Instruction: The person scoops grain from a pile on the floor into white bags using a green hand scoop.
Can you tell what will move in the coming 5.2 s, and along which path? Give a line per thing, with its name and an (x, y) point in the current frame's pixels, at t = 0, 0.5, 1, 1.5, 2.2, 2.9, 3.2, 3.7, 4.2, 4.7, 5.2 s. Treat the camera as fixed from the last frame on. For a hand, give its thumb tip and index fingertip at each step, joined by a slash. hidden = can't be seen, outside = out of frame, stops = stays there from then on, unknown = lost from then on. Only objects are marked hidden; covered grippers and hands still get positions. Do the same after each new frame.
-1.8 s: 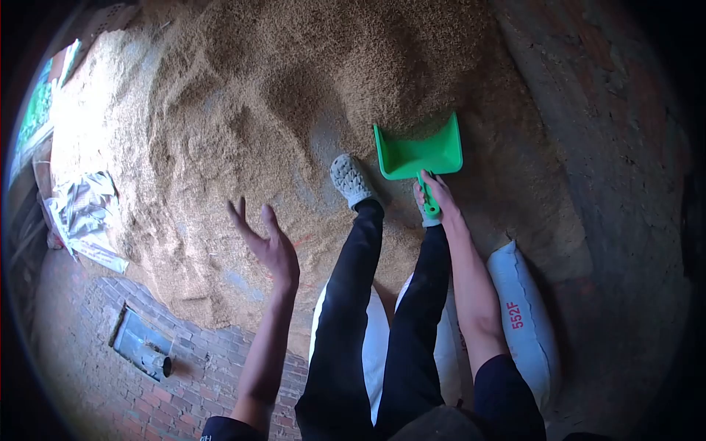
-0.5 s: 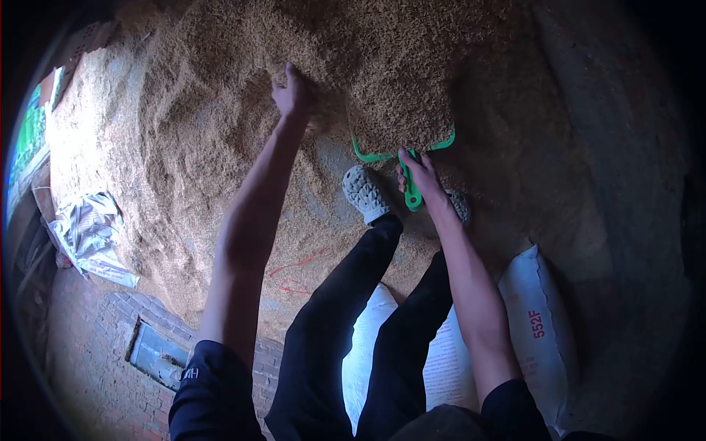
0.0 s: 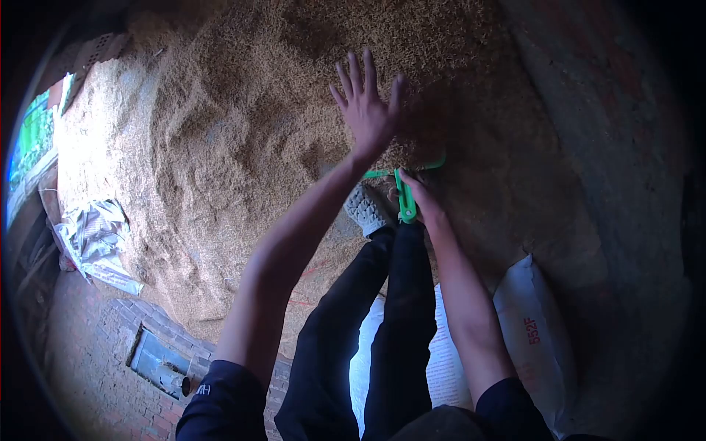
green hand scoop: (404, 160) (411, 155) (409, 146) outside outside outside outside outside outside (559, 230) (508, 155)
white woven sack: (366, 353) (366, 353) (366, 353) (366, 353) (366, 353) (374, 351) (366, 349) (376, 354) (372, 378) (360, 351) (360, 351)
left hand: (404, 82)/(367, 51) (435, 66)/(427, 48) (327, 221)/(314, 192) (273, 435)/(270, 428) outside outside outside outside outside (313, 438)/(277, 440) (243, 394)/(205, 385)
right hand: (402, 169)/(399, 171) (409, 167)/(407, 174) (423, 196)/(425, 195) outside outside outside outside outside outside (545, 241)/(543, 238) (481, 165)/(481, 168)

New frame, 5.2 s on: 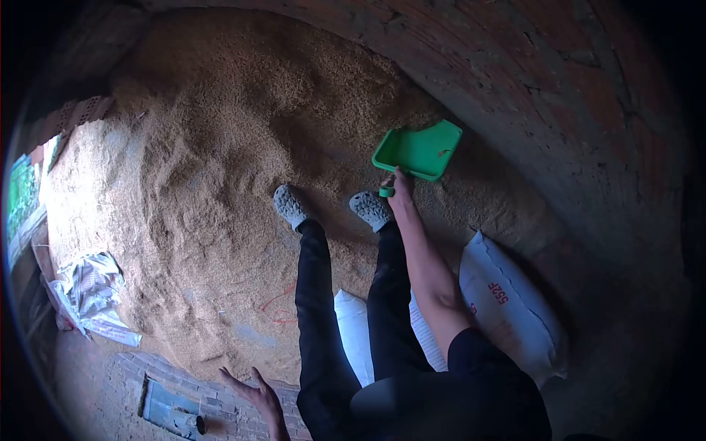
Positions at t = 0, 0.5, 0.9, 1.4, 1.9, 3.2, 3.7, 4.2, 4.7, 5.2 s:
green hand scoop: (417, 152) (406, 159) (494, 208) (421, 154) (416, 179) (330, 162) (321, 154) (321, 163) (321, 174) (275, 164)
left hand: (252, 370)/(220, 370) (248, 336)/(211, 332) (281, 321)/(240, 322) (336, 310)/(296, 309) (326, 304)/(279, 300) (210, 110)/(195, 109) (286, 95)/(269, 91) (292, 58)/(275, 43) (273, 145)/(259, 123) (237, 400)/(226, 399)
right hand: (398, 166)/(399, 168) (395, 206)/(403, 203) (480, 217)/(479, 216) (406, 167)/(405, 169) (403, 215)/(410, 212) (332, 178)/(334, 180) (318, 165)/(322, 167) (320, 169)/(322, 176) (321, 195)/(323, 194) (325, 218)/(329, 223)

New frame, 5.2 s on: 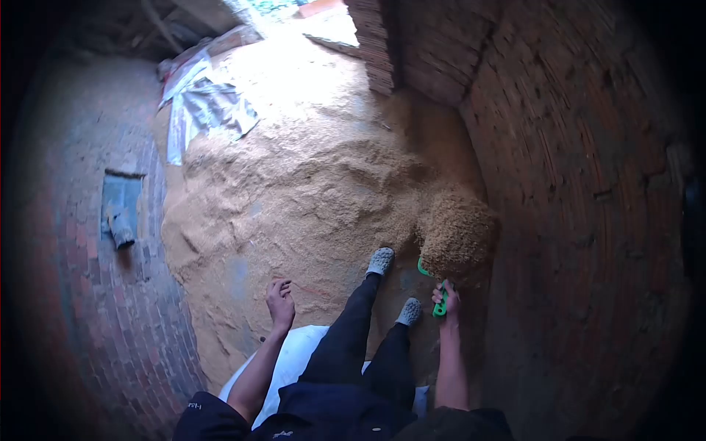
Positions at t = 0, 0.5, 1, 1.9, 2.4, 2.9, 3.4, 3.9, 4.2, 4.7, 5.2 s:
green hand scoop: (455, 251) (366, 303) (219, 432) outside outside (349, 343) (416, 301) (401, 253) (404, 212) (402, 215) (407, 228)
white woven sack: (281, 369) (281, 369) (281, 369) (279, 372) (278, 390) (283, 368) stops
left hand: (289, 288)/(286, 280) (267, 419)/(267, 419) (281, 440)/outside outside/(275, 439) (265, 432)/(251, 435) (271, 409)/(244, 411) (325, 317)/(305, 297) (309, 247)/(302, 221) (303, 221)/(295, 201) (409, 158)/(404, 147) (412, 229)/(417, 220)
right hand: (446, 280)/(443, 283) (401, 307)/(400, 312) (259, 406)/(261, 407) (238, 433)/outside (241, 431)/(217, 435) (374, 343)/(374, 345) (412, 320)/(409, 325) (393, 280)/(389, 282) (404, 229)/(400, 233) (395, 242)/(392, 245) (385, 252)/(379, 251)

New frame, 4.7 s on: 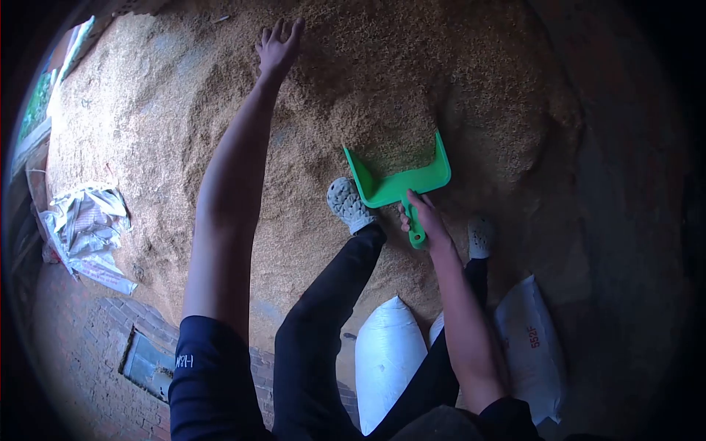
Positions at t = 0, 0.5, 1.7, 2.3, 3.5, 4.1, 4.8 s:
green hand scoop: (399, 174) (430, 192) (481, 199) (481, 199) (448, 222) outside outside
white woven sack: (389, 362) (389, 362) (389, 362) (389, 362) (389, 362) (389, 362) (394, 386)
left hand: (304, 24)/(279, 16) (422, 147)/(419, 122) (421, 48)/(390, 28) (385, 67)/(339, 51) (315, 259)/(295, 238) (308, 415)/(307, 411) outside
right hand: (409, 190)/(406, 193) (402, 213)/(393, 216) (521, 121)/(521, 118) (544, 149)/(551, 158) (417, 233)/(421, 235) (510, 321)/(510, 316) outside

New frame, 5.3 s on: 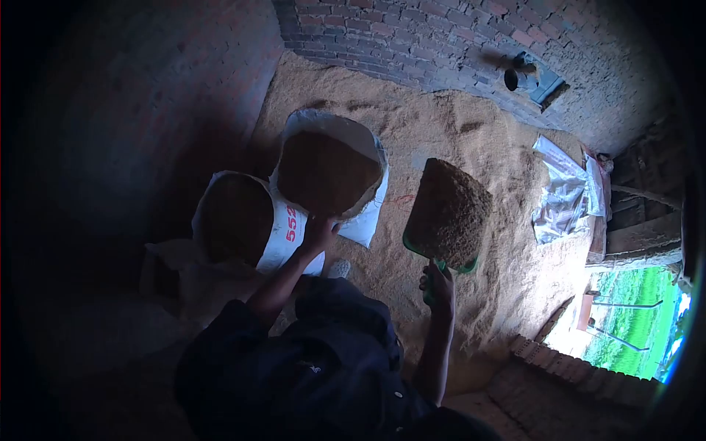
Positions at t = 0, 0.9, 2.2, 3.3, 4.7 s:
green hand scoop: (446, 224) (328, 150) (378, 379) (408, 375) (400, 377)
white woven sack: (331, 176) (340, 182) (386, 274) stops
left hand: (340, 226)/(338, 215) (337, 224)/(338, 219) (450, 321)/(470, 311) (471, 347)/(485, 349) (448, 363)/(464, 363)
right hand: (433, 260)/(429, 264) (372, 199)/(371, 179) (360, 348)/(356, 347) (416, 346)/(409, 348) (386, 349)/(385, 355)

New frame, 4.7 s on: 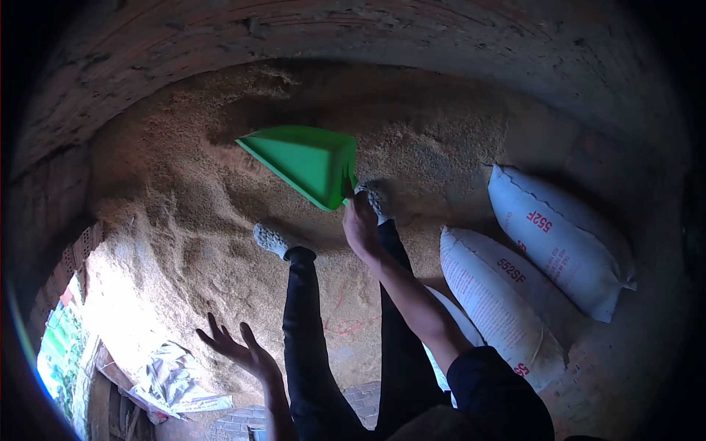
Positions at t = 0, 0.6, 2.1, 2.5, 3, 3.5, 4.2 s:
green hand scoop: (309, 163) (473, 114) (351, 210) (296, 166) (310, 170) stops
left hand: (242, 325)/(197, 330) (308, 304)/(261, 313) (236, 306)/(207, 311) (188, 196)/(169, 192) (279, 172)/(253, 159) (204, 102)/(187, 98) (208, 156)/(209, 163)
right hand: (352, 205)/(350, 188) (458, 123)/(458, 124) (372, 230)/(374, 234) (307, 177)/(311, 180) (316, 188)/(319, 190) (314, 180)/(318, 186) (312, 187)/(317, 188)

